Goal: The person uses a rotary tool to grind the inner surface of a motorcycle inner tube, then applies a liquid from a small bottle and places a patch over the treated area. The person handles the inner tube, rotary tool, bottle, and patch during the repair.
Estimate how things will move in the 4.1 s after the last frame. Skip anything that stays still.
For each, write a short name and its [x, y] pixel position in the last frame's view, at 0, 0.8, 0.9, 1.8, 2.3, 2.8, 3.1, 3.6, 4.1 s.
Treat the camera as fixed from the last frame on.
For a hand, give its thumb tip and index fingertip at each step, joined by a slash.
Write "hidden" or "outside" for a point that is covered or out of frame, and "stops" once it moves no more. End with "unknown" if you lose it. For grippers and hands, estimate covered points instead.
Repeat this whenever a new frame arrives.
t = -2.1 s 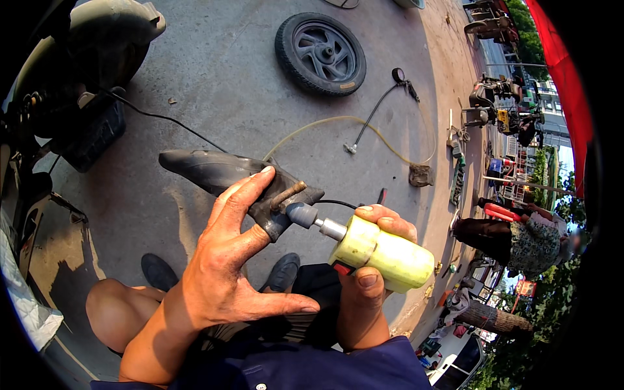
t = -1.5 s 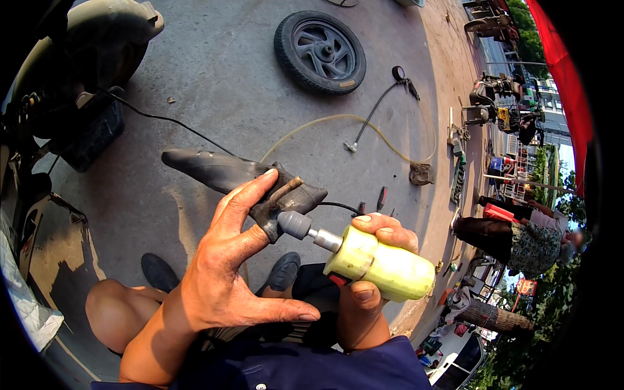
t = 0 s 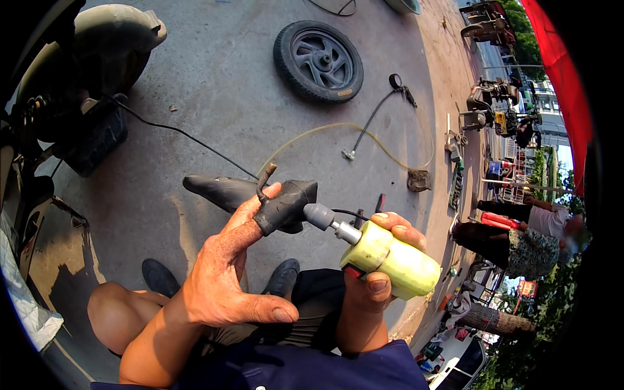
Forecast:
black rubber inner tube: [253, 195] [246, 186] [244, 183] [247, 189] [250, 191] [265, 205] [263, 204] [259, 201] hidden
yellow-green rotary tool: [376, 253] [367, 250] [361, 254] [370, 254] [361, 253] [373, 251] [363, 250] [357, 256] [360, 254]
left hand: [297, 326]/[298, 212] [313, 315]/[300, 221] [313, 310]/[298, 219] [298, 323]/[293, 213] [298, 328]/[297, 218] [241, 348]/[294, 202] unknown
right hand: [376, 301]/[399, 224] [363, 291]/[386, 222] [353, 293]/[380, 225] [369, 294]/[389, 228] [353, 299]/[379, 224] [365, 285]/[397, 222] [359, 304]/[383, 223] [342, 290]/[380, 228] [347, 284]/[382, 225]

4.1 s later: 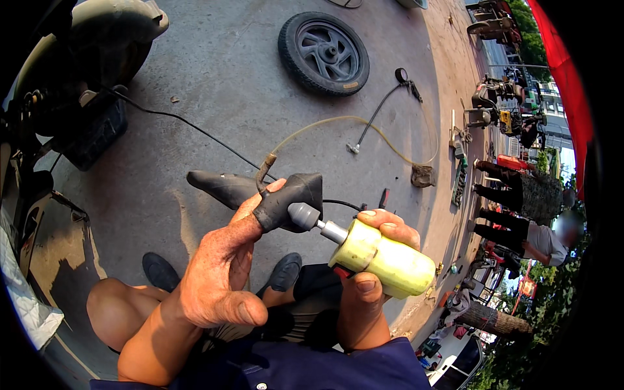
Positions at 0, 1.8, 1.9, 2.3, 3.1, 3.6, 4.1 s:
black rubber inner tube: hidden [239, 179] [238, 179] [233, 177] [241, 179] [256, 186] [249, 182]
yellow-green rotary tool: [369, 253] [360, 261] [359, 260] [357, 260] [379, 254] [360, 260] [363, 261]
right hand: [355, 284]/[391, 224] [345, 294]/[379, 232] [344, 294]/[379, 232] [344, 293]/[377, 230] [378, 304]/[396, 227] [349, 299]/[379, 231] [354, 296]/[381, 231]

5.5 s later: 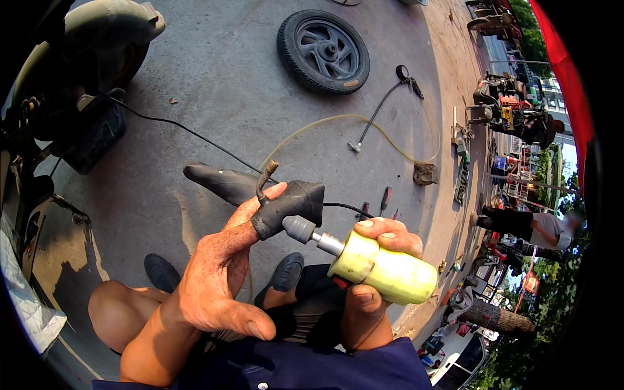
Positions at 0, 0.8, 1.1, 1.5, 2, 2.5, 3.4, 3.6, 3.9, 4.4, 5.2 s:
black rubber inner tube: [258, 194] [249, 184] [245, 178] [240, 174] [239, 172] [243, 180] [250, 194] [239, 189] [235, 182] [238, 189] [235, 189]
yellow-green rotary tool: [368, 263] [374, 257] [372, 256] [376, 253] [374, 254] [367, 259] [408, 240] [406, 258] [367, 264] [347, 256] [343, 254]
left hand: [268, 357]/[298, 211] [309, 329]/[300, 217] [311, 317]/[297, 209] [313, 308]/[298, 212] [309, 300]/[298, 213] unknown
right hand: [351, 300]/[388, 236] [358, 290]/[393, 228] [356, 292]/[391, 228] [362, 289]/[397, 224] [360, 293]/[395, 227] [353, 298]/[388, 232] [429, 271]/[424, 211] [423, 285]/[433, 226] [364, 302]/[404, 237] [326, 305]/[370, 242] [326, 298]/[366, 227]

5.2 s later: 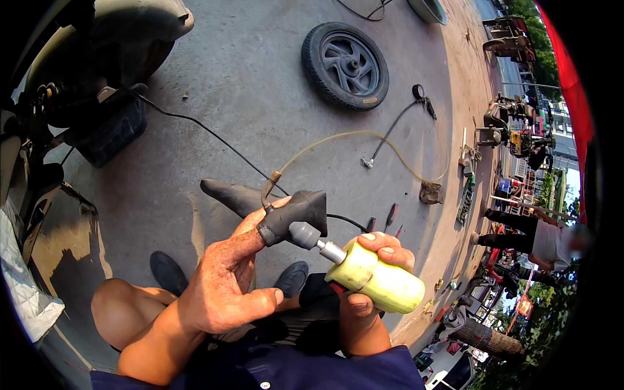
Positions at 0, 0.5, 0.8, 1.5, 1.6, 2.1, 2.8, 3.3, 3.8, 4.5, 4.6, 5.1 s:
black rubber inner tube: [267, 206] [257, 203] [256, 201] [244, 192] [246, 192] [242, 191] [255, 205] [264, 210] stops
yellow-green rotary tool: [363, 272] [368, 268] [363, 270] [358, 279] [357, 279] [364, 281] [370, 279] [354, 285] stops
left hand: [275, 299]/[302, 221] [276, 297]/[301, 232] [281, 293]/[296, 247] [267, 280]/[290, 236] [267, 280]/[289, 237] [267, 277]/[286, 239] [277, 293]/[297, 234] [276, 298]/[304, 237] [263, 299]/[295, 229] [269, 299]/[301, 236] [271, 299]/[302, 236] [283, 299]/[304, 248]
right hand: [345, 311]/[384, 249] [347, 312]/[384, 248] [353, 322]/[385, 247] [346, 316]/[379, 253] [345, 313]/[378, 255] [356, 323]/[384, 256] [356, 328]/[386, 257] [332, 314]/[372, 260] stops

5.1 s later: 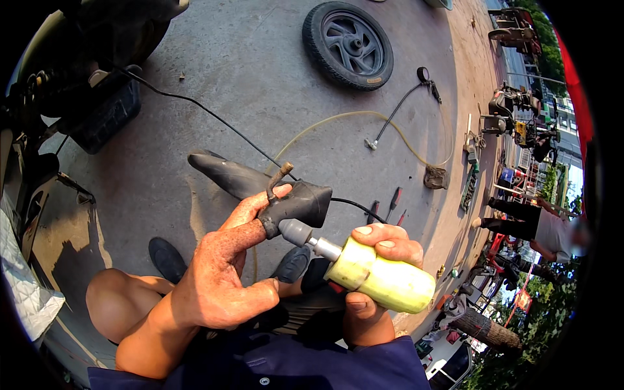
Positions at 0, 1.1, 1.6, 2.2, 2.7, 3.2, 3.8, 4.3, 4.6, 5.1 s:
black rubber inner tube: [260, 188] [262, 187] [257, 180] [261, 187] [250, 187] [255, 188] [241, 183] [261, 205] [266, 207] [256, 200]
yellow-green rotary tool: [364, 271] [376, 265] [379, 260] [436, 217] [389, 274] [366, 287] [365, 283] [388, 275] [373, 289] [366, 283]
left hand: [283, 287]/[306, 232] [275, 289]/[306, 225] [265, 280]/[296, 227] [261, 304]/[296, 235] [252, 300]/[285, 235] [269, 289]/[295, 228] [263, 282]/[285, 234] [262, 299]/[301, 227] [264, 306]/[305, 232] [266, 298]/[301, 239]
right hand: [338, 304]/[383, 245] [355, 297]/[395, 240] [362, 292]/[399, 235] [462, 232]/[449, 196] [383, 315]/[425, 249] [349, 324]/[397, 259] [353, 319]/[393, 251] [385, 319]/[407, 242] [359, 323]/[398, 256] [365, 326]/[391, 248]

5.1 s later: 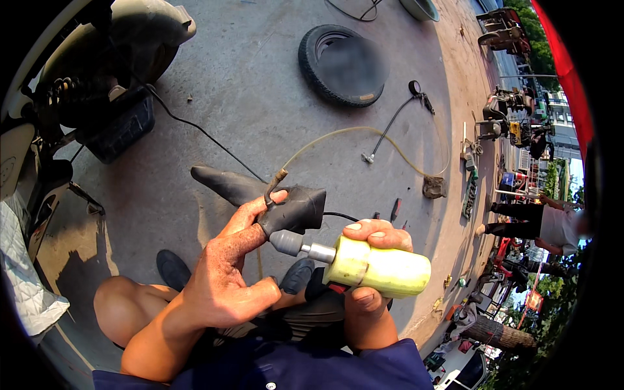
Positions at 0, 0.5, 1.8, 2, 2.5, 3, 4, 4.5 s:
black rubber inner tube: [259, 196] [261, 199] [324, 243] [293, 219] [324, 264] outside hidden [508, 368]
yellow-green rotary tool: [360, 264] [407, 220] [341, 229] stops
left hand: [269, 286]/[300, 230] [272, 302]/[282, 263] [318, 315]/[320, 297] [279, 262]/[288, 243] [289, 315]/[290, 301] unknown
right hand: [362, 305]/[380, 232] [414, 218]/[407, 197] [342, 236]/[343, 237] [339, 244]/[340, 244] [357, 332]/[356, 324] outside outside outside

